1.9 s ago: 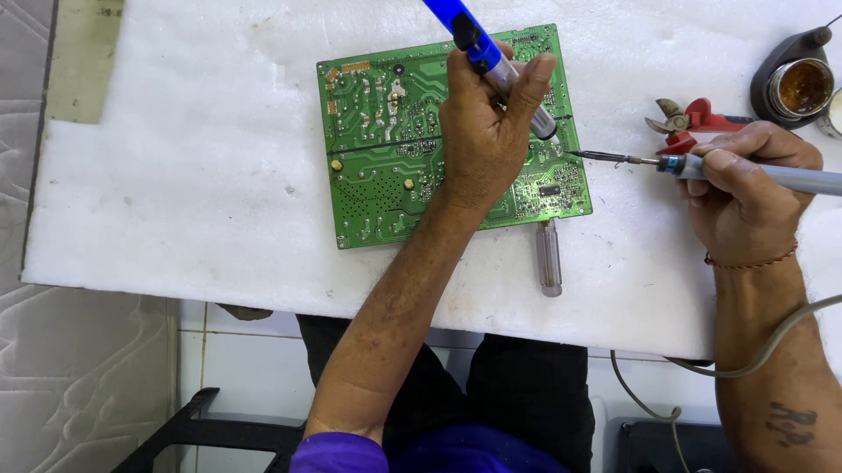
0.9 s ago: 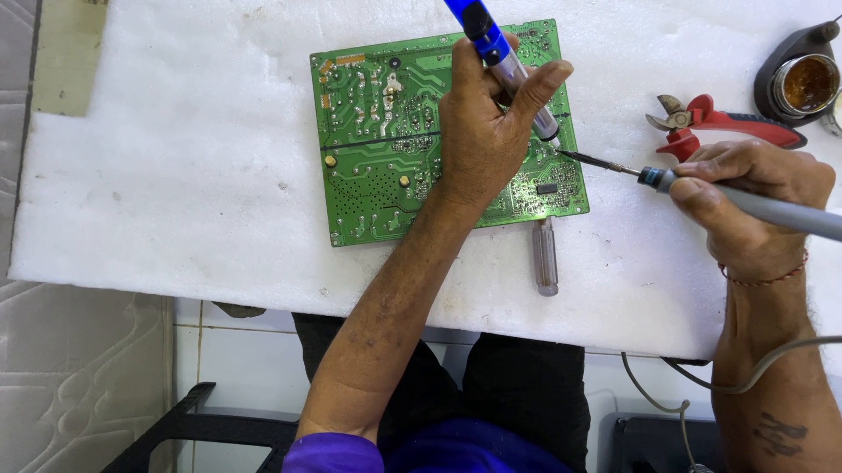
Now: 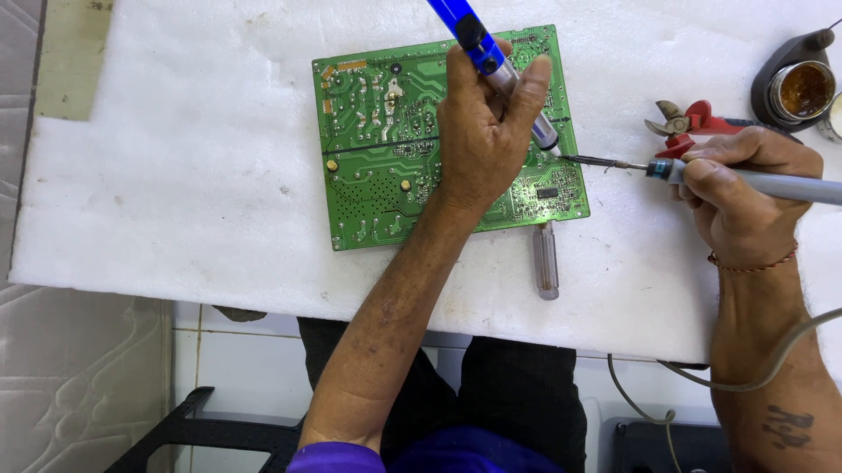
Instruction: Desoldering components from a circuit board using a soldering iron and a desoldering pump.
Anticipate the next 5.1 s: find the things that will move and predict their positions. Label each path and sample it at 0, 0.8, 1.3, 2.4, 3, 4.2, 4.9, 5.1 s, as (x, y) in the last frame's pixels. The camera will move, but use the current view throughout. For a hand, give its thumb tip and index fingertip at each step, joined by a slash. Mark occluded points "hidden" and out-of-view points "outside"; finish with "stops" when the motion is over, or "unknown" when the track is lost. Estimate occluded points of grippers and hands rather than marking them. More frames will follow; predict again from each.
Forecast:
gray soldering iron: (729, 179) (731, 179) (728, 175) (726, 184) (727, 177) (737, 151) (731, 164) (730, 164)
right hand: (692, 159)/(699, 163) (690, 162)/(701, 166) (690, 158)/(697, 167) (691, 168)/(710, 177) (696, 163)/(712, 165) (726, 139)/(713, 140) (697, 146)/(710, 158) (699, 147)/(709, 157)

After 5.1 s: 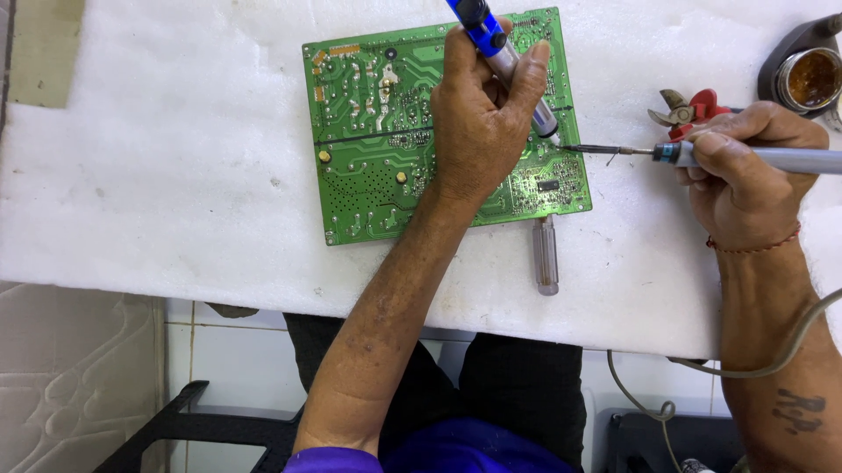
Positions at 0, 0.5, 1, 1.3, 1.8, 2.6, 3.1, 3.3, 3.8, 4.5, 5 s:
blue and silver desoldering pump: (495, 46) (495, 47) (498, 49) (497, 51) (494, 50) (494, 51) (499, 50) (504, 52) (504, 51) (506, 58) (512, 58)
gray soldering iron: (734, 156) (728, 184) (670, 262) (658, 265) (654, 269) (717, 219) (714, 215) (716, 217) (714, 214) (713, 211) (719, 204)
left hand: (544, 57)/(511, 39) (544, 57)/(511, 39) (547, 60)/(507, 59) (545, 61)/(501, 65) (541, 60)/(502, 59) (542, 56)/(501, 62) (549, 61)/(505, 63) (556, 66)/(512, 64) (554, 60)/(519, 44) (533, 63)/(520, 40) (536, 68)/(530, 42)
right hand: (703, 139)/(713, 149) (695, 160)/(703, 159) (642, 225)/(657, 234) (630, 233)/(648, 238) (629, 234)/(645, 235) (683, 193)/(689, 193) (681, 188)/(690, 192) (682, 189)/(689, 190) (686, 190)/(688, 190) (685, 187)/(686, 185) (690, 184)/(697, 187)

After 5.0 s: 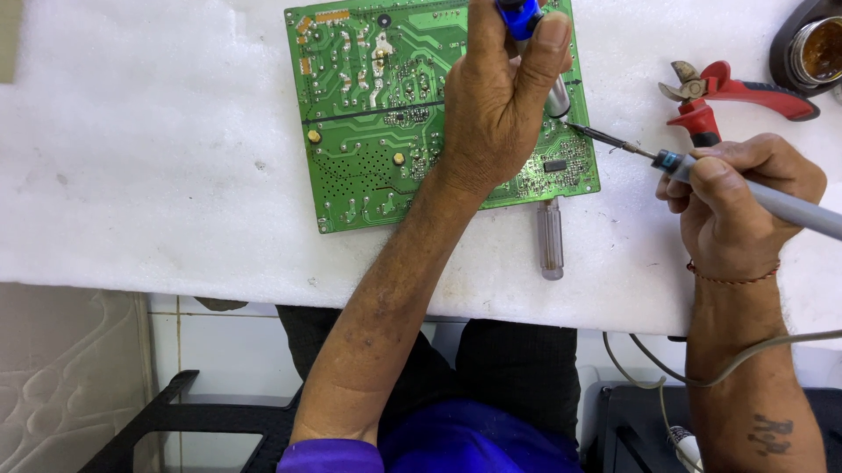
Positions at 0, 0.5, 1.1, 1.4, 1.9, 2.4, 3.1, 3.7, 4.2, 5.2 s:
blue and silver desoldering pump: (524, 26) (521, 27) (512, 26) (494, 25) (479, 26) (476, 27) (496, 33) (528, 72) (528, 70) (525, 65)
gray soldering iron: (730, 185) (728, 195) (763, 213) (815, 112) hidden hidden (751, 119) (744, 109) stops
left hand: (552, 37)/(542, 8) (554, 35)/outside (540, 28)/outside (518, 19)/outside (504, 23)/(505, 14) (501, 17)/outside (516, 28)/outside (516, 20)/(522, 15) (513, 21)/(516, 5) (515, 19)/outside
right hand: (701, 165)/(707, 168) (690, 167)/(705, 170) (767, 189)/(768, 173) (812, 113)/(792, 78) unknown

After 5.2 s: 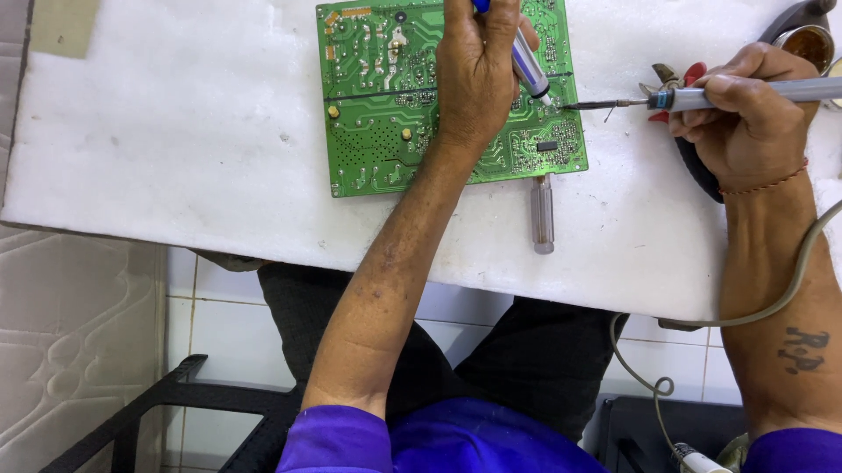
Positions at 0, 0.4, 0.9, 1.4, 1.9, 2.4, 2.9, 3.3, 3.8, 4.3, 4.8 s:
blue and silver desoldering pump: (516, 45) (518, 46) (490, 6) (485, 2) (479, 0) (471, 2) (465, 3) (468, 1) (472, 4) (413, 61) (353, 133)
gray soldering iron: (724, 96) (716, 100) (722, 99) (724, 100) (725, 103) (664, 218) (642, 211) (622, 217) (667, 215) (670, 216) (642, 224)
left hand: (506, 1)/outside (508, 3)/outside outside outside outside/(502, 0) outside outside outside outside (443, 40)/(470, 44) (329, 389)/(316, 401)
right hand: (712, 83)/(727, 102) (700, 90)/(709, 106) (708, 89)/(715, 107) (709, 90)/(716, 110) (701, 88)/(712, 105) (632, 200)/(659, 191) (611, 183)/(634, 189) (598, 195)/(622, 201) (649, 193)/(668, 200) (649, 195)/(671, 191) (621, 204)/(642, 198)

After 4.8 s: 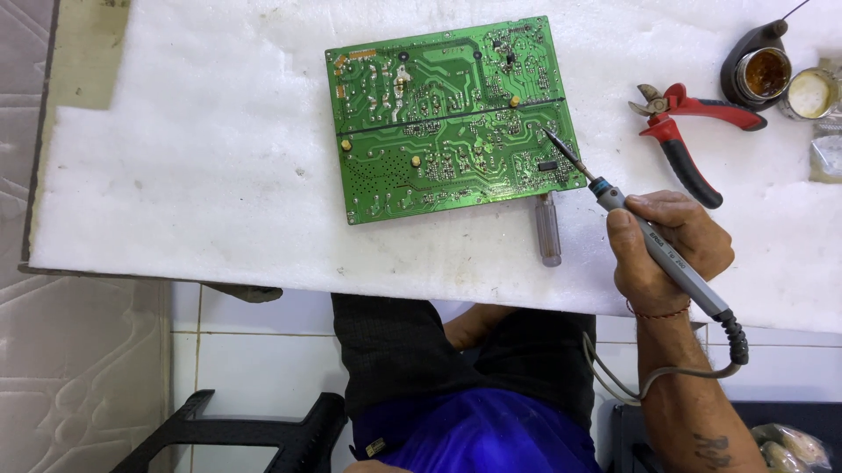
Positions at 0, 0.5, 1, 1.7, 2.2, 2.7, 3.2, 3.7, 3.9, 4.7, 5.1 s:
blue and silver desoldering pump: (393, 166) (332, 262) (443, 83) (442, 80) (440, 81) (445, 78) (451, 81) stops
gray soldering iron: (641, 230) (639, 224) (657, 214) (633, 222) (646, 217) (647, 212) (656, 205) (651, 209) stops
left hand: (407, 389)/(388, 403) (303, 274)/(380, 295) (461, 59)/(474, 60) (461, 58)/(474, 61) (462, 58)/(469, 60) (471, 56)/(481, 63) (474, 54)/(487, 68) (475, 54)/(483, 63) (476, 55)/(484, 64) (498, 70)/(478, 52) (494, 72)/(475, 50)
right hand: (620, 212)/(638, 205) (620, 205)/(635, 200) (640, 194)/(660, 191) (613, 200)/(627, 201) (633, 195)/(640, 201) (632, 194)/(640, 200) (640, 185)/(653, 206) (637, 194)/(647, 209) stops

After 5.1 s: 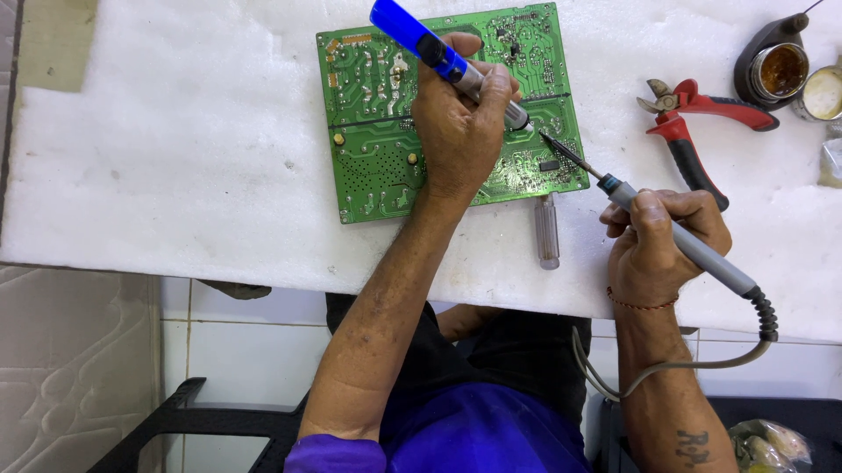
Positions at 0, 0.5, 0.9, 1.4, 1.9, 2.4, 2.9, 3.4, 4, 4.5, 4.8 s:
gray soldering iron: (654, 215) (651, 217) (651, 217) (654, 216) (655, 217) (651, 215) (684, 176) (691, 173) (697, 167) (696, 163) (692, 177)
right hand: (644, 199)/(652, 217) (642, 195)/(646, 214) (642, 197)/(649, 216) (642, 197)/(652, 215) (644, 199)/(655, 217) (638, 197)/(651, 217) (660, 151)/(674, 174) (670, 150)/(688, 173) (677, 145)/(691, 170) (674, 145)/(692, 172) (673, 159)/(688, 182)

